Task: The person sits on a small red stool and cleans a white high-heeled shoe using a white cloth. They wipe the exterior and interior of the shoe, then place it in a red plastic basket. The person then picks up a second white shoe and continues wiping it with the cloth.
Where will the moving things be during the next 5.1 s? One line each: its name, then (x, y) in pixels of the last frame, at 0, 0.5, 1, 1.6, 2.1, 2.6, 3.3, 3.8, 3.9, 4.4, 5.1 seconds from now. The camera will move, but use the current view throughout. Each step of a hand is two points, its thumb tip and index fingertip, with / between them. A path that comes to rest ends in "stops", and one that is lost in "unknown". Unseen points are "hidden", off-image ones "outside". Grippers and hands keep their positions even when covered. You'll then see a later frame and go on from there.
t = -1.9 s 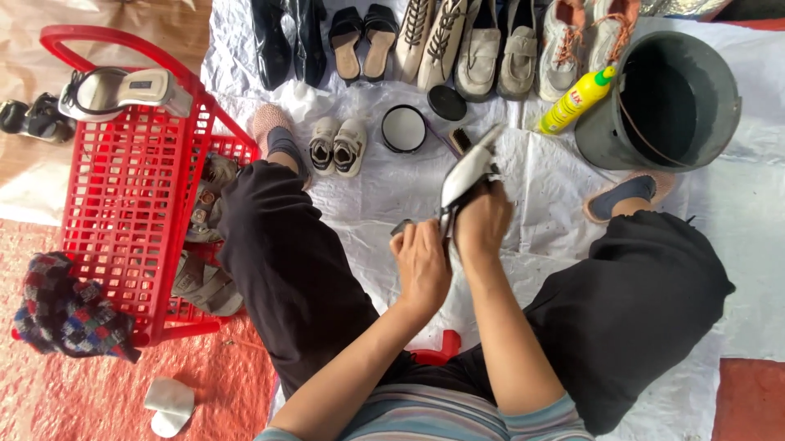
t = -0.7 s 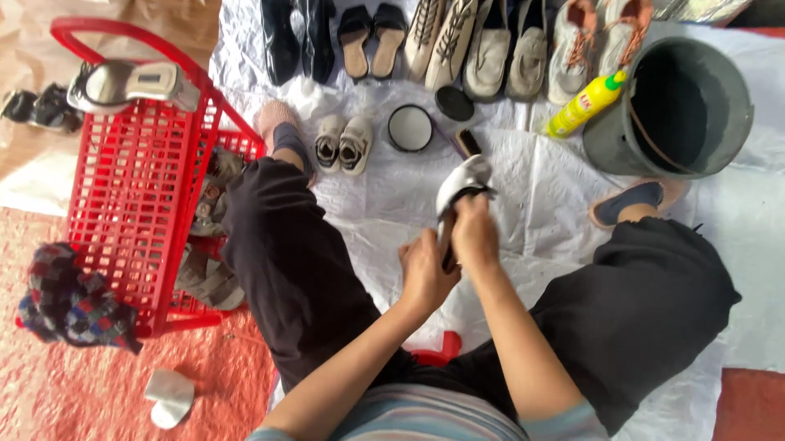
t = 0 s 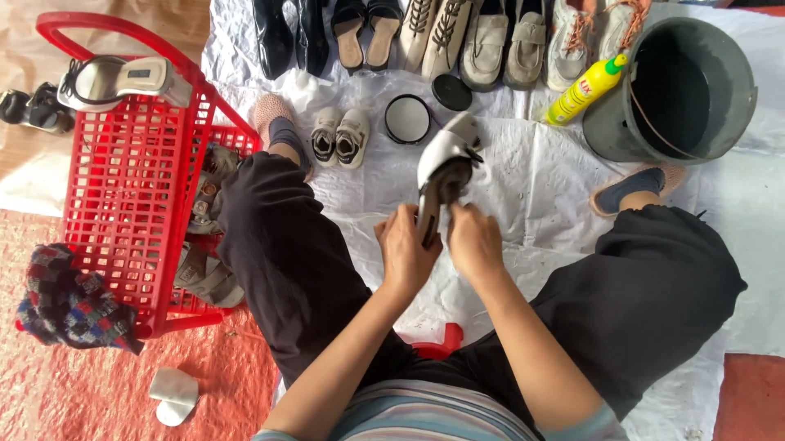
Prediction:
white high-heeled sandal with black bow: (442, 178) (388, 174) (425, 218) (431, 222) (445, 219) (444, 216) (449, 181) (445, 196) (459, 190) (441, 177) (455, 167)
small white cloth: hidden (517, 229) (491, 179) (467, 163) (543, 129) (489, 155) (555, 154) (459, 169) (500, 142) (472, 149) (486, 172)
left hand: (438, 241)/(420, 215) (409, 203)/(390, 204) (397, 210)/(422, 243) (401, 217)/(426, 243) (404, 223)/(421, 252) (439, 262)/(414, 236) (436, 238)/(404, 220) (433, 213)/(431, 220) (432, 212)/(429, 219) (445, 220)/(417, 212) (451, 194)/(455, 203)
right hand: (459, 213)/(451, 210) (515, 241)/(518, 210) (491, 206)/(488, 182) (476, 196)/(459, 176) (556, 147)/(548, 140) (509, 175)/(499, 173) (585, 169)/(574, 151) (498, 188)/(490, 179) (515, 176)/(508, 167) (504, 186)/(499, 179) (485, 194)/(490, 201)

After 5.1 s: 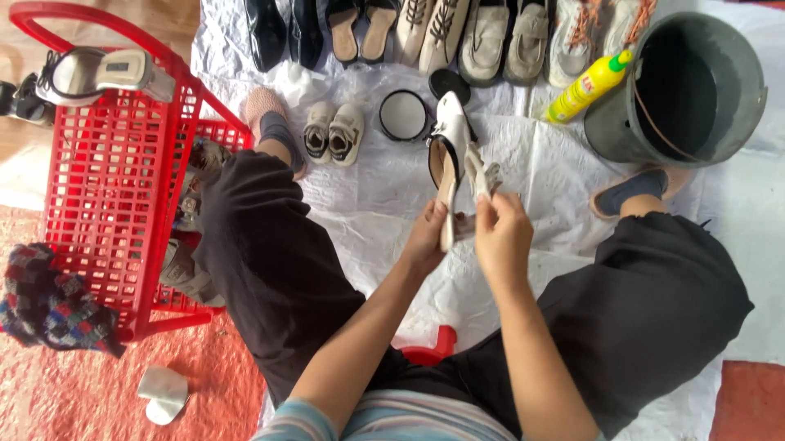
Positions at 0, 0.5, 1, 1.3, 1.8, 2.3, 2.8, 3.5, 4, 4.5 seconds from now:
white high-heeled sandal with black bow: (449, 169) (483, 170) (444, 183) (427, 183) (420, 187) (417, 177) (438, 187) (417, 194) (401, 216) (414, 207)
small white cloth: (481, 175) (501, 188) (490, 179) (483, 182) (466, 174) (511, 209) (443, 186) (560, 191) (531, 199) (537, 193)
left hand: (445, 197)/(449, 205) (481, 211)/(460, 196) (422, 191)/(412, 178) (414, 189)/(401, 183) (410, 193)/(390, 171) (395, 191)/(377, 173) (421, 198)/(412, 207) (398, 213)/(396, 223) (418, 240)/(395, 230) (421, 224)/(409, 208)
right hand: (479, 198)/(484, 205) (482, 192)/(488, 197) (498, 191)/(505, 192) (475, 204)/(475, 189) (464, 204)/(464, 190) (516, 214)/(515, 217) (451, 214)/(441, 200) (555, 207)/(556, 202) (535, 209)/(531, 207) (542, 205)/(539, 201)

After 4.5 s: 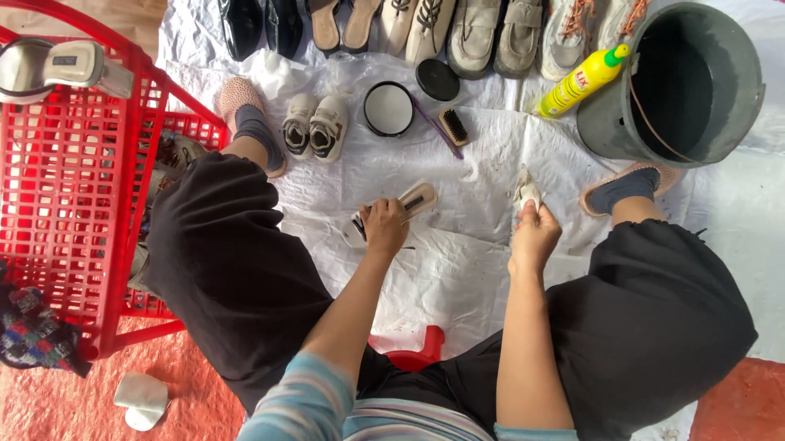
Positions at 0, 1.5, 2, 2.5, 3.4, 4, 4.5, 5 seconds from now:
white high-heeled sandal with black bow: (400, 206) (453, 196) (467, 203) (448, 202) (451, 239) (443, 222) (446, 221) (441, 215)
small white cloth: (526, 192) (503, 159) (511, 153) (498, 183) (472, 178) (482, 199) (460, 187) (554, 189)
left hand: (407, 223)/(395, 206) (463, 225)/(448, 184) (482, 222)/(462, 195) (465, 198)/(444, 193) (462, 200)/(461, 226) (441, 189)/(451, 203) (448, 186)/(457, 210) (439, 185)/(449, 197)
right hand: (531, 206)/(529, 201) (508, 185)/(508, 199) (530, 177)/(525, 176) (495, 221)/(495, 200) (471, 208)/(470, 186) (490, 220)/(482, 227) (477, 219)/(469, 220) (547, 215)/(547, 204)

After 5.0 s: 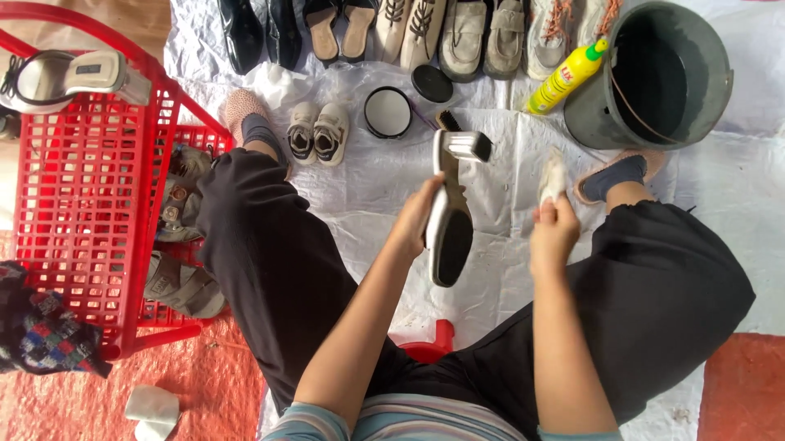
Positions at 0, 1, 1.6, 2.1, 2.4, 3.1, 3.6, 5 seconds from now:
white high-heeled sandal with black bow: (449, 206) (410, 221) (411, 224) (447, 211) (447, 213) (194, 123) (59, 130) (66, 138)
small white cloth: (552, 178) (515, 205) (509, 201) (482, 165) (497, 190) (495, 194) (499, 197) (476, 142)
left hand: (447, 176)/(455, 189) (422, 234)/(425, 238) (418, 245)/(402, 243) (425, 252)/(421, 221) (421, 253)/(416, 222) (233, 170)/(203, 160) (68, 112)/(71, 139) (446, 200)/(427, 190)
right hand: (548, 202)/(547, 192) (527, 225)/(520, 216) (520, 222)/(511, 215) (495, 194)/(484, 187) (506, 210)/(498, 210) (505, 210)/(500, 201) (505, 215)/(500, 207) (484, 156)/(489, 154)

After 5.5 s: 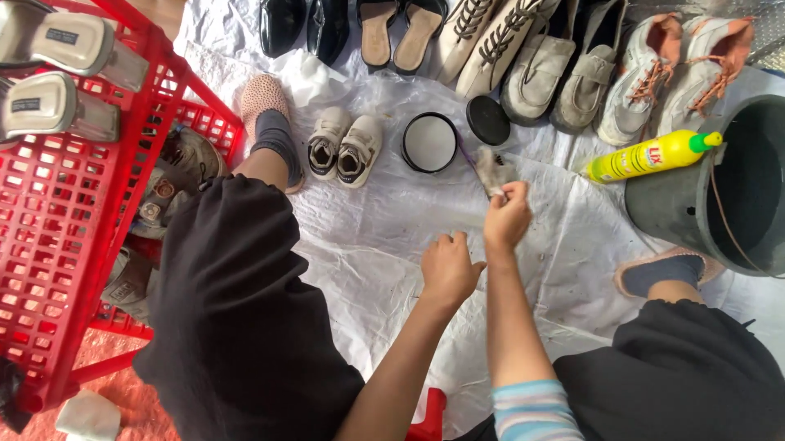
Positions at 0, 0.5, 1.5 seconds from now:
left hand: (479, 269)/(461, 243) (468, 259)/(449, 231) (462, 263)/(445, 235)
right hand: (500, 197)/(504, 190) (526, 197)/(538, 179) (701, 224)/(714, 207)

